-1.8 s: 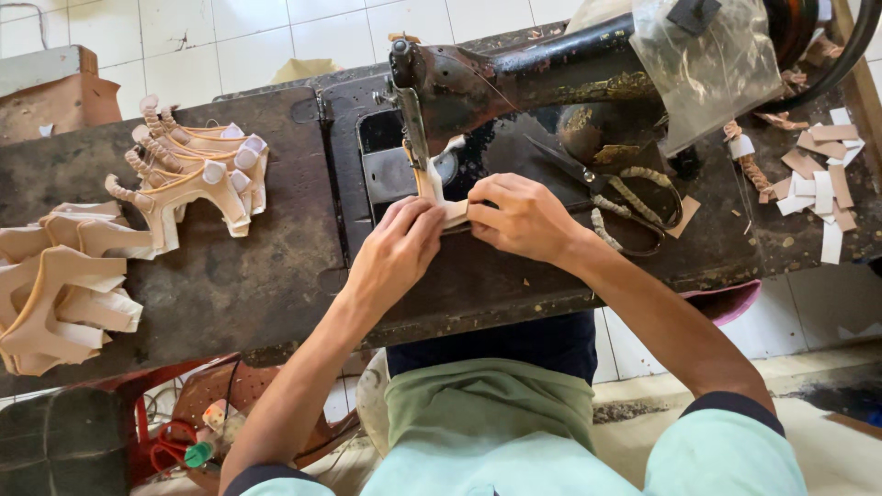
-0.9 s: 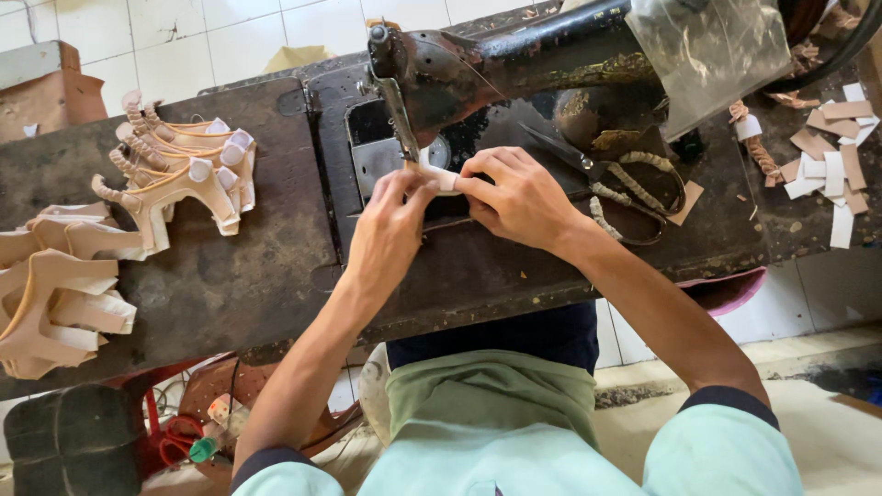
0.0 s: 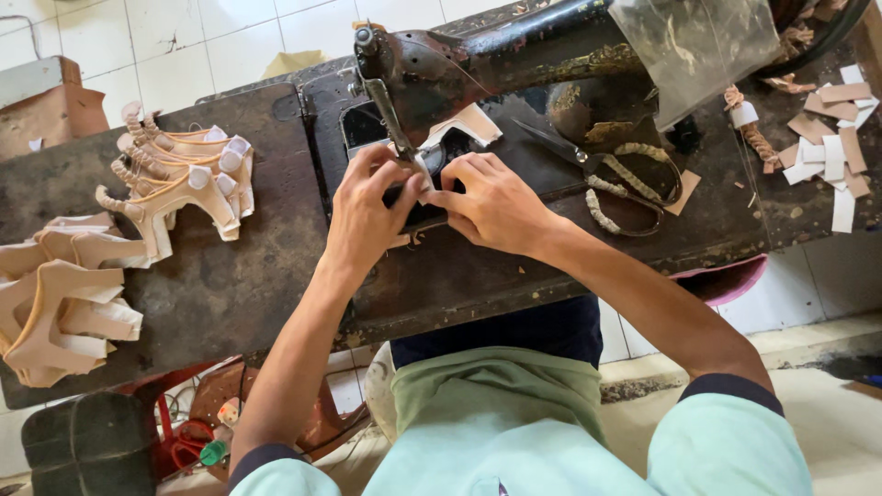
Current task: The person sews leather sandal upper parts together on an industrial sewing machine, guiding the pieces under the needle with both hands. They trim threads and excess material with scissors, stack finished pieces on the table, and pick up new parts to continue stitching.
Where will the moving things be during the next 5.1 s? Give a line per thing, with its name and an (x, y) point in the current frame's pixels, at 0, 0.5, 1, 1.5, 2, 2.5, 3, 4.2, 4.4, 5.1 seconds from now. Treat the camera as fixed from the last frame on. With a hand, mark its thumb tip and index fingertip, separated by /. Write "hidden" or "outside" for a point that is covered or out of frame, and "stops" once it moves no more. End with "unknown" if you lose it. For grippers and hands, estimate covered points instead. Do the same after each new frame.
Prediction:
beige leather sandal upper: (444, 138) (419, 152) (407, 154) (405, 172) (383, 169) (338, 123) (345, 124) (399, 201) stops
black sewing machine handwheel: (813, 17) (813, 17) (813, 17) (813, 17) (813, 17) hidden hidden outside stops
left hand: (416, 182)/(407, 173) (407, 168)/(384, 130) (400, 174)/(388, 147) (420, 196)/(406, 192) (416, 177)/(386, 162) (402, 165)/(381, 156) (337, 125)/(315, 110) (498, 239)/(495, 223) stops
right hand: (452, 216)/(425, 198) (432, 113)/(431, 118) (436, 125)/(421, 117) (438, 126)/(432, 127) (503, 158)/(491, 133) unknown

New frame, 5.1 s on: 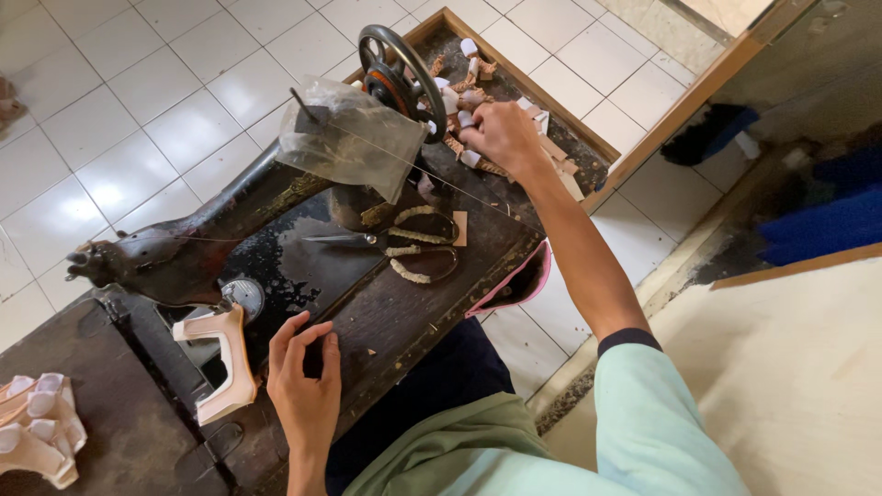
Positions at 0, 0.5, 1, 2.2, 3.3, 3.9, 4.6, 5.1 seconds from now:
ruched tan strap: hidden hidden (472, 116) (261, 318) (210, 316) (223, 316) (211, 335) (201, 329)
scissors with wrapped handles: (389, 242) (389, 242) (389, 242) (375, 239) (368, 353) (376, 350) (323, 368) (349, 359)
left hand: (332, 337)/(324, 327) (332, 339)/(324, 330) (330, 340)/(322, 329) (271, 330)/(275, 319) (217, 325)/(223, 324) (228, 325)/(232, 322) (225, 339)/(230, 337) (216, 344)/(215, 338)
right hand: (468, 135)/(476, 128) (465, 120)/(470, 107) (470, 122)/(469, 116) (388, 271)/(384, 239) (366, 383)/(372, 354) (372, 378)/(385, 350) (327, 380)/(322, 372) (354, 382)/(367, 358)

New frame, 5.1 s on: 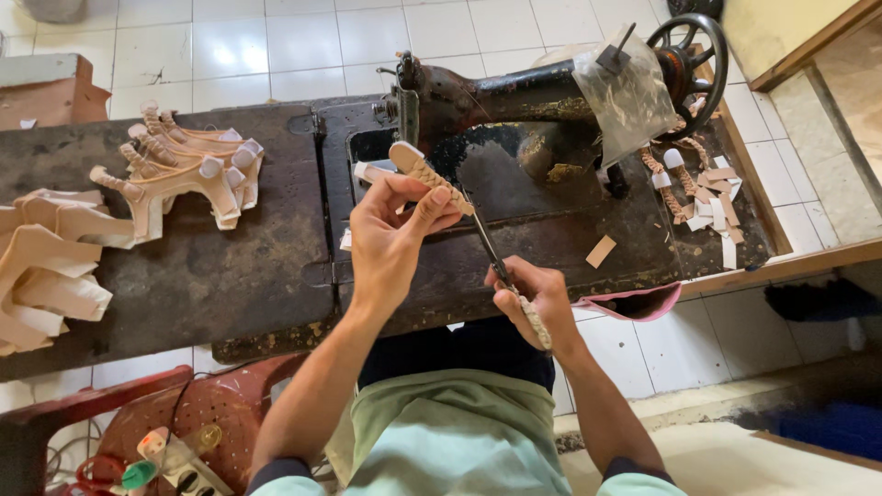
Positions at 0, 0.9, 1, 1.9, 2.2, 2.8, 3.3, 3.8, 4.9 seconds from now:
beige leather sandal upper: (367, 176) (367, 176) (367, 176) (367, 176) (367, 176) (367, 176) (380, 163) stops
ruched tan strap: (430, 176) (467, 238) (461, 241) (446, 261) (435, 231) (442, 231) (420, 187) (426, 183) (434, 177)
scissors with wrapped handles: (503, 273) (524, 205) stops
white rounded velcro tab: hidden (482, 213) (476, 213) (541, 180) hidden hidden hidden hidden hidden
left hand: (436, 194)/(429, 191) (451, 242)/(476, 211) (452, 242)/(475, 218) (444, 264)/(460, 268) (435, 245)/(432, 220) (439, 251)/(417, 225) (400, 215)/(403, 191) (400, 218)/(400, 202) (394, 215)/(407, 182)
right hand: (493, 293)/(496, 285) (490, 237)/(499, 218) (480, 234)/(487, 216) (541, 193)/(547, 189) (583, 411)/(604, 434) (439, 240)/(434, 218) (440, 186)/(438, 185) (428, 181)/(428, 179) (709, 63)/(713, 50)

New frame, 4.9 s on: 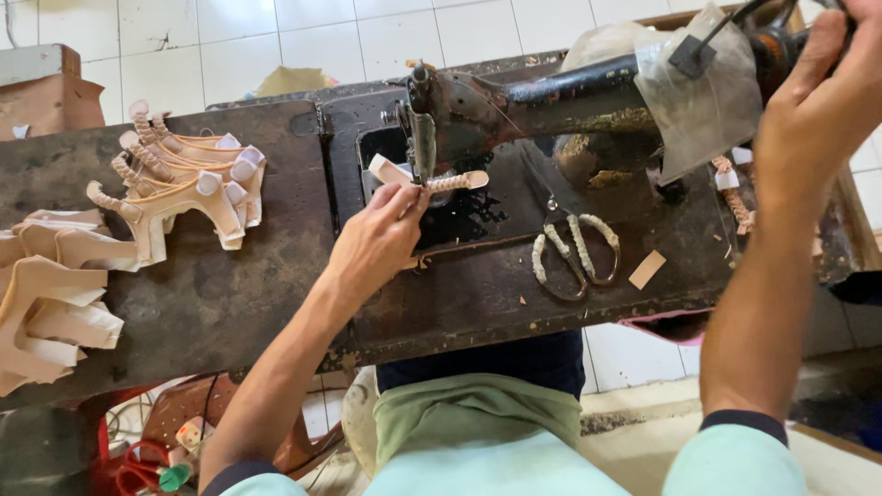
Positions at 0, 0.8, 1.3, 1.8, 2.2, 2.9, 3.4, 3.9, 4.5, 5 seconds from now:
beige leather sandal upper: (397, 179) (396, 177) (394, 178) (396, 176) (394, 172) (391, 172) (394, 200) (447, 225) (432, 210) (432, 210)
black sewing machine handwheel: (786, 48) (801, 109) stops
left hand: (412, 225)/(426, 189) (405, 231)/(419, 188) (410, 230)/(415, 190) (406, 235)/(416, 188) (405, 232)/(418, 188) (406, 223)/(417, 191) (395, 181)/(395, 169) (428, 227)/(416, 214) (513, 284)/(509, 278) (625, 278)/(642, 254)
right hand: (822, 44)/(830, 23) (459, 196)/(454, 185) (443, 100)/(435, 71) (454, 190)/(455, 179) (452, 186)/(452, 176) (451, 182)/(450, 173) (472, 142)/(474, 136) (601, 232)/(599, 219) (648, 281)/(667, 258) (731, 397)/(734, 402)

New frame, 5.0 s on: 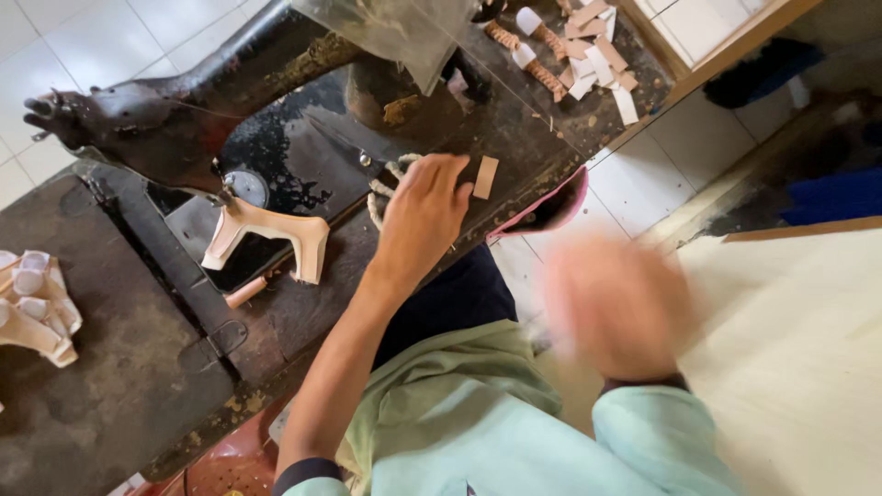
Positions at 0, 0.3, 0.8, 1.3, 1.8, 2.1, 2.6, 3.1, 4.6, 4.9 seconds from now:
scissors with wrapped handles: (375, 168) (375, 168) (375, 176) (381, 296) (384, 294) (389, 293) (398, 273) stops
flat tan rectangular strip: (485, 176) (486, 182) (335, 219) (306, 248) (317, 253) (323, 255) (281, 226) (293, 237) (289, 223) (293, 225)
left hand: (468, 191)/(466, 161) (480, 178)/(482, 162) (339, 233)/(327, 213) (317, 269)/(299, 239) (333, 271)/(312, 241) (337, 274)/(317, 241) (287, 236)/(280, 221) (295, 242)/(294, 248) (279, 244)/(282, 239) (272, 246)/(283, 247)
right hand: (551, 261)/(557, 264) (526, 144)/(522, 126) (409, 206)/(409, 157) (391, 316)/(391, 289) (389, 317)/(398, 297) (393, 310)/(403, 301) (402, 289)/(405, 285) (390, 298)/(397, 284) (382, 295)/(399, 288) (382, 294)/(401, 289)

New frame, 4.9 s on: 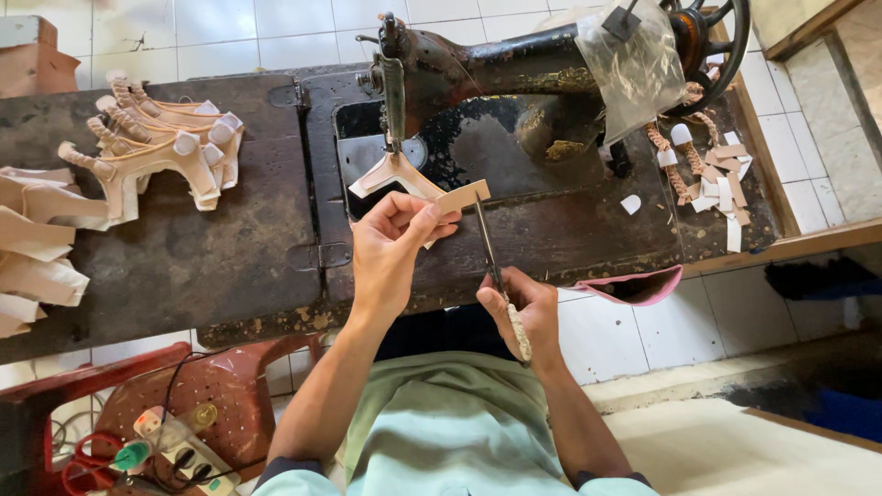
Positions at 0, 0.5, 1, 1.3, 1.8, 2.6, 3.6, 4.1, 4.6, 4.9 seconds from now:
beige leather sandal upper: (395, 171) (395, 171) (395, 171) (395, 171) (395, 171) (395, 171) (426, 188) (430, 194) stops
scissors with wrapped handles: (498, 280) (491, 283) (495, 285) (498, 285) (510, 290) (544, 190) (555, 190) stops
flat tan rectangular strip: (463, 197) (465, 201) (474, 205) (480, 205) (493, 212) (468, 243) (409, 171) (403, 169) stops
left hand: (431, 206)/(434, 211) (435, 209)/(437, 214) (442, 213)/(446, 217) (447, 213)/(452, 216) (463, 215)/(467, 219) (455, 249)/(462, 247) (386, 202)/(395, 176) (389, 207)/(392, 186) stops
right hand: (478, 290)/(487, 296) (479, 300)/(479, 294) (476, 297)/(482, 299) (482, 300)/(486, 299) (496, 299)/(500, 308) (543, 214)/(562, 185) (422, 168)/(420, 164) (409, 170)/(432, 169) stops

